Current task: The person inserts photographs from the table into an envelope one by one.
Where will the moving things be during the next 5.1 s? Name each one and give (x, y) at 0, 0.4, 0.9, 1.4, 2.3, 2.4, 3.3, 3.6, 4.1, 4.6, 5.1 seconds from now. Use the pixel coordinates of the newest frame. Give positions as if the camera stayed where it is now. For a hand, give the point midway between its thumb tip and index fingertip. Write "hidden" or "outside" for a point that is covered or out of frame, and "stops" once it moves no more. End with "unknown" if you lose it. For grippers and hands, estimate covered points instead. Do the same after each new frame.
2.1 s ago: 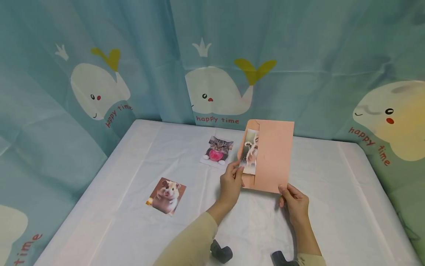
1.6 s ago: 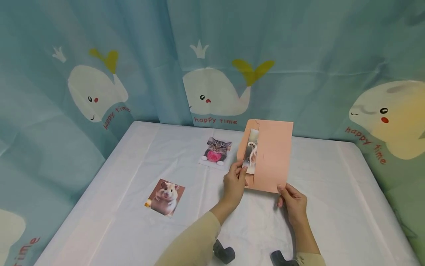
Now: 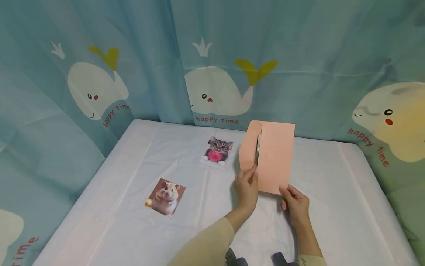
left hand: (256, 169) (254, 173) (254, 171) (251, 169) (209, 147) (205, 146) (205, 158) (206, 160) (208, 163) (207, 166) (211, 168)

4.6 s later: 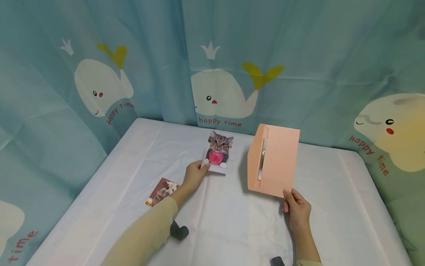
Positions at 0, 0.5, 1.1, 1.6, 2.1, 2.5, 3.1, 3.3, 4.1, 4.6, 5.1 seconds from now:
white-toned animal photo: (262, 159) (262, 159) (263, 159) (262, 147) (262, 147) (261, 147) hidden hidden hidden hidden hidden
kitten photo with pink ball: (218, 152) (220, 153) (239, 161) (245, 165) (244, 166) (244, 168) (246, 158) (248, 156) (252, 155) stops
left hand: (209, 167) (214, 170) (229, 180) (236, 182) (235, 183) (235, 184) (237, 175) (238, 173) (245, 175) (240, 167) (243, 166)

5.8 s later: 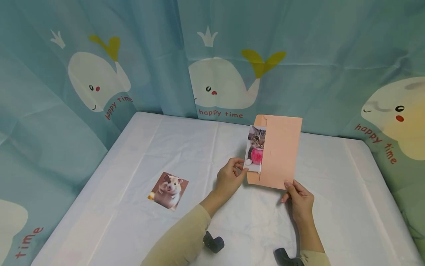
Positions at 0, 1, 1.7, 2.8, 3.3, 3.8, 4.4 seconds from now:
pink envelope: (276, 151) (272, 152) (272, 152) (267, 157) (271, 153) stops
left hand: (246, 165) (252, 164) (255, 165) (255, 163) (257, 160) (257, 159) (247, 168)

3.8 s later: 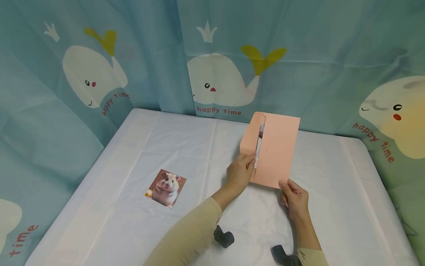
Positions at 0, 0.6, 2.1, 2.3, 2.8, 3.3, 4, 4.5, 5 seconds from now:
pink envelope: (272, 150) (271, 150) (269, 152) (281, 148) (283, 149) (282, 150) (282, 148) (277, 148) (278, 149)
kitten photo with pink ball: (259, 145) (259, 148) (255, 151) (268, 146) (269, 147) (270, 147) (268, 146) (262, 148) (265, 148)
hamster photo: (166, 188) (166, 188) (166, 188) (166, 188) (166, 188) (166, 188) (167, 188) (169, 187) (176, 176)
left hand: (256, 157) (246, 166) (159, 170) (155, 171) (146, 174) (145, 178) (151, 191) (156, 190) (164, 183)
right hand: (280, 182) (281, 181) (281, 181) (286, 181) (291, 179) (292, 179) (290, 178) stops

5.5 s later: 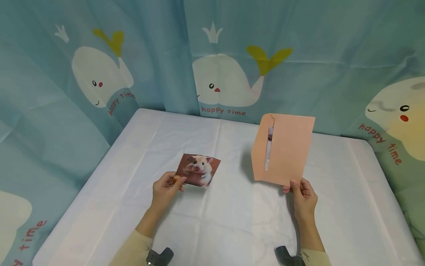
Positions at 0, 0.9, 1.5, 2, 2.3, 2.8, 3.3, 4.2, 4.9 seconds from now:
kitten photo with pink ball: (269, 149) (270, 147) (269, 146) (267, 132) (270, 131) (271, 131) (271, 132) (266, 132) (265, 132)
hamster photo: (197, 170) (241, 159) (251, 153) (253, 150) (256, 149) (258, 149) (261, 150) (257, 150) (261, 149)
left hand: (183, 180) (228, 168) (241, 164) (244, 162) (247, 161) (249, 162) (252, 162) (247, 153) (256, 152)

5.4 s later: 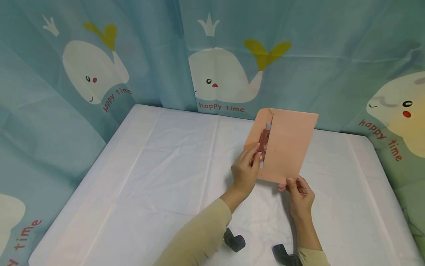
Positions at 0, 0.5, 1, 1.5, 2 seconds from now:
pink envelope: (282, 146) (283, 146) (284, 144) (295, 138) (299, 154)
kitten photo with pink ball: (268, 126) (270, 127) (271, 125) (288, 115) (287, 133)
hamster photo: (264, 144) (266, 143) (267, 140) (281, 134) (287, 150)
left hand: (260, 149) (263, 151) (264, 151) (249, 152) (235, 163)
right hand: (288, 179) (288, 178) (288, 177) (300, 169) (313, 179)

